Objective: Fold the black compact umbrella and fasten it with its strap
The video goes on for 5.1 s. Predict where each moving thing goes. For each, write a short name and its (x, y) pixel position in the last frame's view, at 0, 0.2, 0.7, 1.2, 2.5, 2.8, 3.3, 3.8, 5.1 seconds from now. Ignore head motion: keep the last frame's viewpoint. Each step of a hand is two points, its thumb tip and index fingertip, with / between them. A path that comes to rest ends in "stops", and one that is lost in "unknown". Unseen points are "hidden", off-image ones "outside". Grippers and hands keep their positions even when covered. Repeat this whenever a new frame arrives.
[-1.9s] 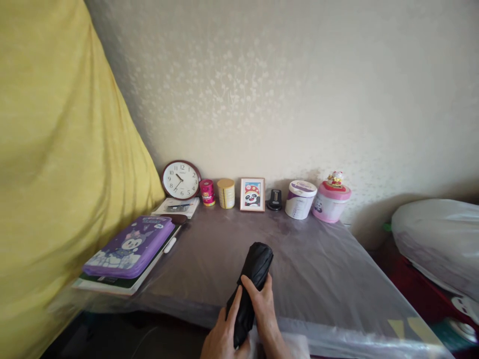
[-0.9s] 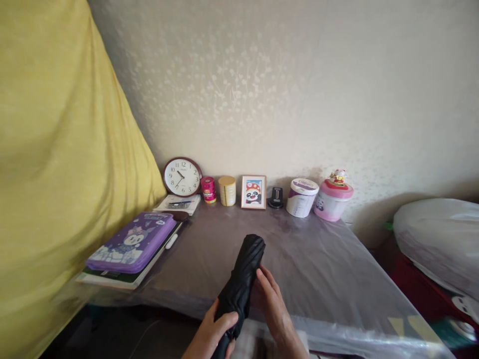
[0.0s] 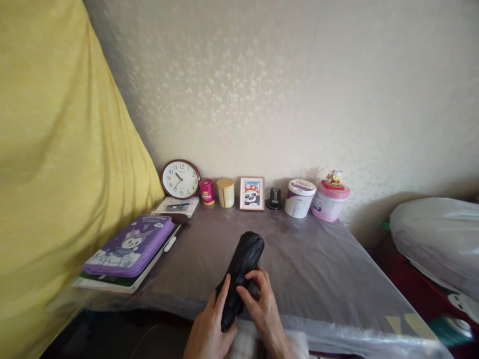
black compact umbrella: (240, 278) (238, 278) (239, 280) (244, 288) (249, 288) (247, 287) (242, 285) (242, 284) hidden
left hand: (228, 321)/(226, 278) (230, 317)/(224, 277) (233, 314)/(222, 280) (239, 321)/(226, 282) (235, 315)/(234, 282) (233, 317)/(228, 283) (213, 296)/(206, 288) (207, 323)/(221, 287) unknown
right hand: (240, 288)/(245, 280) (248, 284)/(252, 288) (271, 271)/(267, 268) (256, 281)/(255, 288) (266, 259)/(263, 260) (259, 255)/(260, 258) (309, 262)/(307, 262) (309, 268)/(306, 266) (316, 272)/(307, 268)

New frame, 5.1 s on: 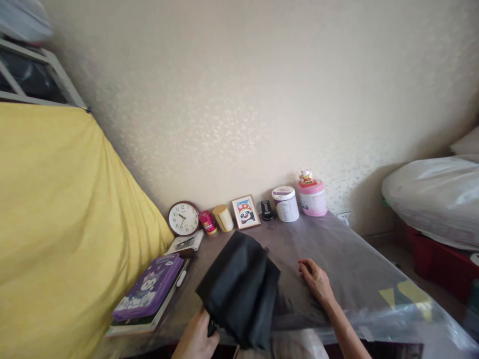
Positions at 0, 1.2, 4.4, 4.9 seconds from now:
black compact umbrella: hidden (239, 287) (257, 291) (257, 291)
right hand: (301, 264)/(298, 264) (299, 265)/(299, 264) (250, 250)/(253, 249) (249, 250)/(256, 248)

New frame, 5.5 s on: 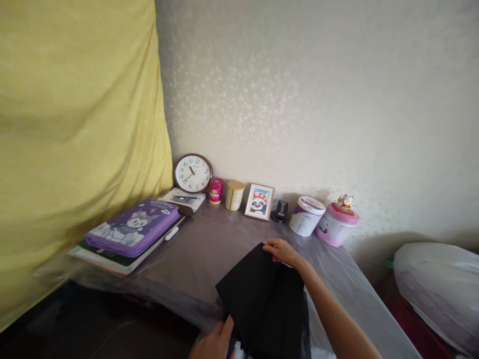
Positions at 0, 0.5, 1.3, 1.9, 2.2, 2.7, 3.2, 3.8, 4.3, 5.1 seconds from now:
black compact umbrella: (263, 301) (263, 305) (262, 307) (265, 308) (264, 306) (264, 307) (262, 308) stops
left hand: (225, 353)/(233, 315) (227, 352)/(222, 304) (229, 353)/(236, 303) (229, 352)/(235, 302) (231, 350)/(234, 301) (230, 349)/(233, 301) (231, 349)/(232, 302) (230, 350)/(233, 301) (232, 346)/(232, 304) (231, 337)/(245, 297)
right hand: (264, 248)/(266, 253) (264, 250)/(266, 254) (247, 281)/(244, 275) (263, 255)/(259, 252) (291, 253)/(286, 249) (308, 305)/(292, 296) (297, 289)/(291, 286) (263, 260)/(259, 257) (247, 260)/(243, 260) (245, 261)/(244, 264)

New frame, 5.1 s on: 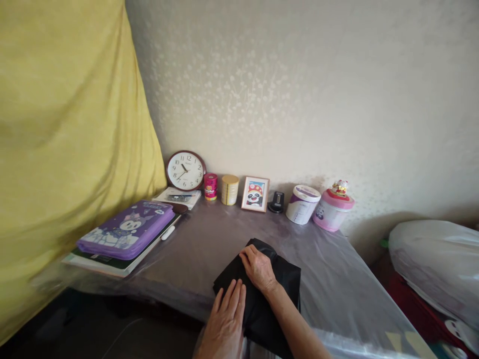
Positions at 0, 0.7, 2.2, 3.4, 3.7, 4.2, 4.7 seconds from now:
left hand: (232, 326)/(244, 287) (229, 318)/(245, 291) (229, 327)/(243, 289) (231, 333)/(238, 289) (230, 327)/(236, 287) (227, 329)/(245, 291) (228, 321)/(235, 292)
right hand: (243, 254)/(242, 256) (261, 244)/(257, 240) (305, 310)/(293, 304) (249, 251)/(245, 250) (243, 250)/(241, 250) (241, 250)/(239, 251) (246, 274)/(241, 271)

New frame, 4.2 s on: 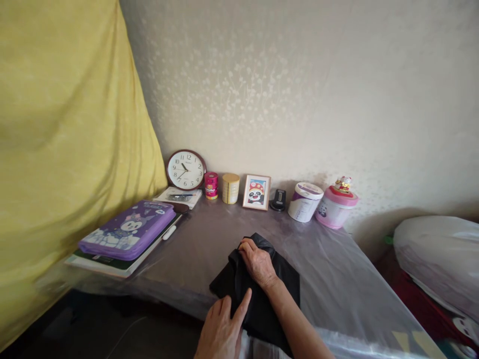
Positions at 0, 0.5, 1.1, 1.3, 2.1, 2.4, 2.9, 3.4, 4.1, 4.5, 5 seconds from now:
left hand: (230, 329)/(247, 291) (231, 321)/(238, 291) (229, 321)/(236, 290) (229, 321)/(235, 289) (231, 319)/(234, 290) (233, 316)/(233, 290) (234, 318)/(233, 291) (234, 318)/(233, 291) (231, 318)/(230, 289) (233, 320)/(229, 291) (233, 320)/(229, 293)
right hand: (242, 249)/(240, 250) (248, 273)/(243, 271) (264, 247)/(258, 244) (262, 247)/(257, 242) (281, 261)/(274, 255) (308, 293)/(299, 281) (305, 318)/(289, 304) (303, 311)/(287, 300) (258, 258)/(252, 255) (240, 250)/(236, 250) (233, 256)/(232, 256)

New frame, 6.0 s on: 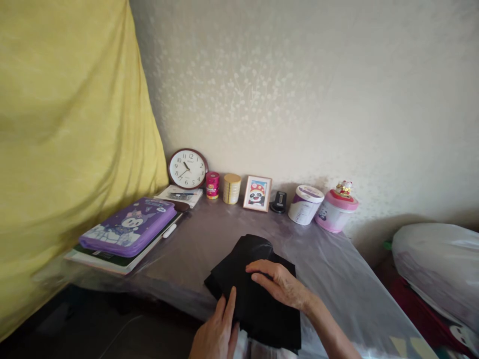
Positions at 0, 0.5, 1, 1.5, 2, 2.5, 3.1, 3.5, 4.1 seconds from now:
left hand: (231, 320)/(233, 289) (230, 320)/(233, 290) (229, 320)/(233, 290) (231, 319)/(232, 289) (231, 319)/(230, 288) (233, 315)/(231, 287) (232, 327)/(229, 291) (231, 326)/(221, 290) (233, 327)/(233, 289)
right hand: (254, 279)/(246, 276) (248, 256)/(244, 252) (255, 258)/(250, 254) (307, 293)/(298, 277) (301, 300)/(284, 291) (263, 259)/(253, 255) (237, 250)/(231, 249) (231, 254)/(228, 255) (234, 260)/(230, 258)

